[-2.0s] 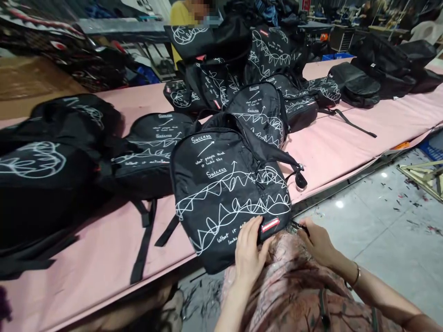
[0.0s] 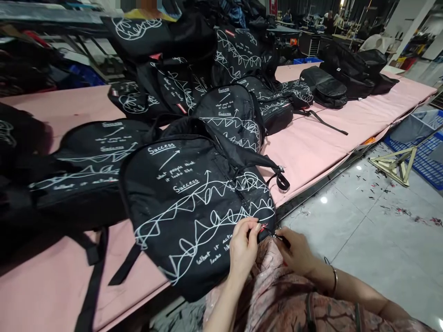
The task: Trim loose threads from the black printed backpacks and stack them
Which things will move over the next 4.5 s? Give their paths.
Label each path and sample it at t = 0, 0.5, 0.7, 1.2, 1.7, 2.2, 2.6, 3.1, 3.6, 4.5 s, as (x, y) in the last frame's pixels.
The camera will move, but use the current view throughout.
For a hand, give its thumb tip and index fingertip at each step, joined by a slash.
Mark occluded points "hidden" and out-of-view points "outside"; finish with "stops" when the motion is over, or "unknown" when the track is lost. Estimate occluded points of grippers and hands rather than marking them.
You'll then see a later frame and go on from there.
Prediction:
black backpack with white scribble print: (197, 207) (197, 202) (196, 202) (196, 204) (196, 206) (195, 209) (191, 210) (192, 213) (188, 215) (194, 213)
black thread snips with red ribbon: (282, 240) (284, 238) (278, 237) (278, 235) (277, 231) (274, 232) (279, 229) (256, 258) (250, 256) (274, 210)
left hand: (256, 225)/(259, 233) (265, 220)/(267, 226) (265, 221)/(265, 227) (260, 221)/(262, 225) (259, 219)/(261, 223) (258, 219)/(259, 222) (218, 233)/(222, 232) (236, 245)/(241, 251) (228, 253)/(235, 259) (244, 264)/(253, 273)
right hand: (277, 241)/(276, 240) (279, 240)/(281, 240) (274, 240)/(276, 237) (274, 236)/(275, 237) (272, 233)/(276, 237) (272, 236)/(271, 233) (276, 234)/(278, 234) (257, 258)/(258, 265) (252, 254)/(254, 260) (267, 221)/(271, 219)

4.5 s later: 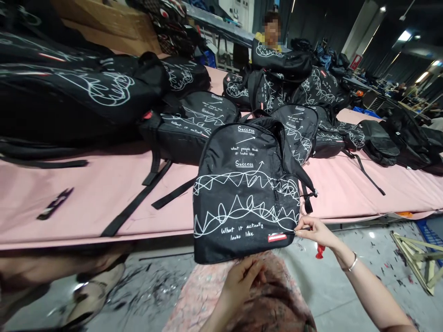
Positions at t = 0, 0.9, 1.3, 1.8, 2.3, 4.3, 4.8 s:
black backpack with white scribble print: (247, 191) (243, 191) (241, 190) (240, 190) (240, 189) (255, 234) (257, 228)
black thread snips with red ribbon: (305, 228) (299, 229) (298, 230) (293, 231) (288, 231) (257, 239) (205, 268)
left hand: (264, 261)/(265, 275) (256, 258)/(259, 274) (250, 257)/(255, 268) (250, 257)/(254, 269) (246, 257)/(252, 271) (188, 305)/(193, 320) (183, 297)/(184, 289)
right hand: (296, 234)/(297, 234) (290, 235)/(293, 235) (289, 236)/(292, 235) (285, 236)/(289, 236) (279, 238)/(283, 238) (250, 244)/(252, 233) (200, 278)/(198, 269)

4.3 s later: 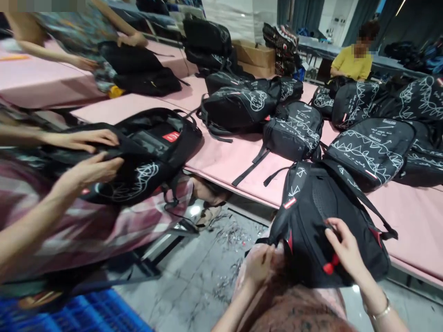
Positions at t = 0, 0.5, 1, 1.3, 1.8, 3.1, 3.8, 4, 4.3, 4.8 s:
black backpack with white scribble print: (329, 226) (328, 223) (329, 221) (330, 221) (331, 219) (337, 220) (336, 221) (336, 227) (330, 216) (333, 225)
black thread snips with red ribbon: (332, 231) (290, 231) (284, 239) (281, 243) (286, 245) (292, 246) (294, 245) (292, 226) (291, 207) (285, 204)
left hand: (274, 250)/(273, 263) (271, 242)/(270, 238) (268, 237)/(268, 243) (269, 238)/(269, 245) (270, 239)/(271, 244) (270, 244)/(271, 247) (261, 244)/(263, 246) (250, 237)/(257, 239) (274, 237)/(264, 219) (276, 222)/(275, 215)
right hand: (327, 232)/(327, 224) (288, 236)/(286, 229) (284, 241)/(282, 238) (284, 245)/(282, 244) (286, 249)/(283, 242) (290, 251)/(287, 246) (291, 247)/(288, 248) (293, 230)/(290, 238) (278, 214)/(280, 215) (278, 204)/(280, 202)

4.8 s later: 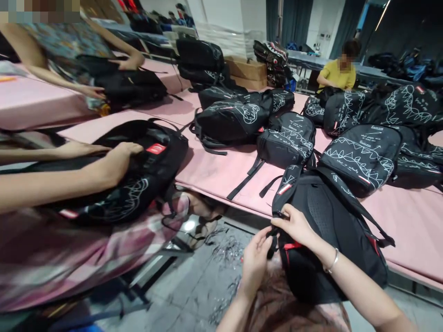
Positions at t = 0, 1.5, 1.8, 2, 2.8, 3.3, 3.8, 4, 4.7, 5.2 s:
black backpack with white scribble print: (331, 235) (330, 232) (330, 229) (330, 231) (333, 232) (335, 236) (334, 238) (341, 235) stops
black thread snips with red ribbon: (281, 217) (298, 242) (297, 244) (294, 246) (295, 225) (301, 222) (306, 244) (324, 247) (307, 248) (322, 242)
left hand: (273, 237)/(272, 229) (272, 235)/(273, 228) (273, 235)/(275, 229) (275, 235)/(276, 230) (280, 244)/(276, 237) (280, 277)/(276, 261) unknown
right hand: (275, 218)/(276, 216) (295, 243)/(293, 243) (296, 246)/(295, 246) (295, 248)/(294, 249) (293, 223)/(291, 230) (294, 226)/(298, 230) (303, 246)/(302, 243) (318, 248)/(314, 244) (311, 249)/(307, 250) (320, 246)/(316, 242)

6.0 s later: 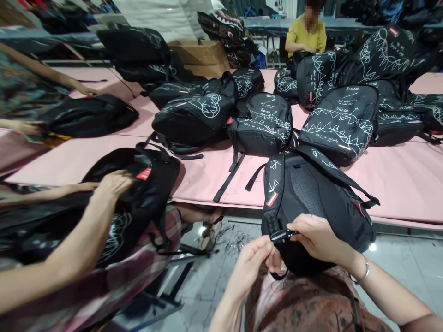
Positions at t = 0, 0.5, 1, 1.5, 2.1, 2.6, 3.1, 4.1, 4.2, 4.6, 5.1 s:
black backpack with white scribble print: (317, 212) (317, 215) (317, 217) (312, 216) (309, 210) (306, 204) (301, 203) (285, 192) (281, 193) (274, 196) (279, 198)
black thread snips with red ribbon: (284, 235) (301, 231) (286, 206) (276, 189) (281, 192) (280, 193) (277, 184) (263, 175) (261, 176) stops

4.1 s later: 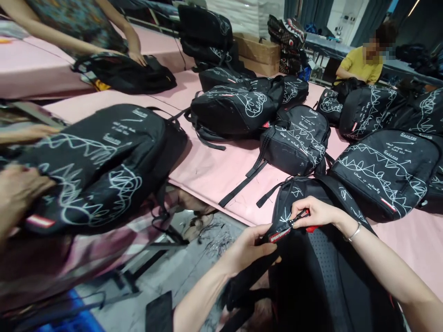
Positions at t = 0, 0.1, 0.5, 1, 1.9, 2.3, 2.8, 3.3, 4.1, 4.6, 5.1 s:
black backpack with white scribble print: (329, 258) (325, 258) (317, 263) (320, 266) (321, 271) (321, 271) (317, 266) (309, 258) (306, 260) (312, 268) (329, 284)
black thread snips with red ribbon: (300, 216) (298, 216) (296, 220) (297, 221) (302, 210) (297, 208) (301, 211) (291, 210) (286, 216) (299, 228) (311, 240)
left hand: (281, 247)/(288, 233) (281, 247)/(288, 236) (280, 250)/(288, 236) (281, 251)/(287, 242) (271, 233)/(271, 239) (243, 239)/(250, 230) (262, 239)/(272, 222) (262, 237)/(270, 222) (268, 237)/(277, 221) (281, 239)/(284, 220) (301, 245)/(296, 221)
right hand: (293, 228)/(293, 224) (290, 229)/(291, 225) (287, 232)/(289, 227) (287, 234)/(291, 229) (291, 219)/(302, 227) (286, 215)/(293, 221) (299, 213)/(295, 208) (291, 212)/(285, 208) (288, 219)/(281, 216) (303, 230)/(299, 224) (319, 246)/(312, 238)

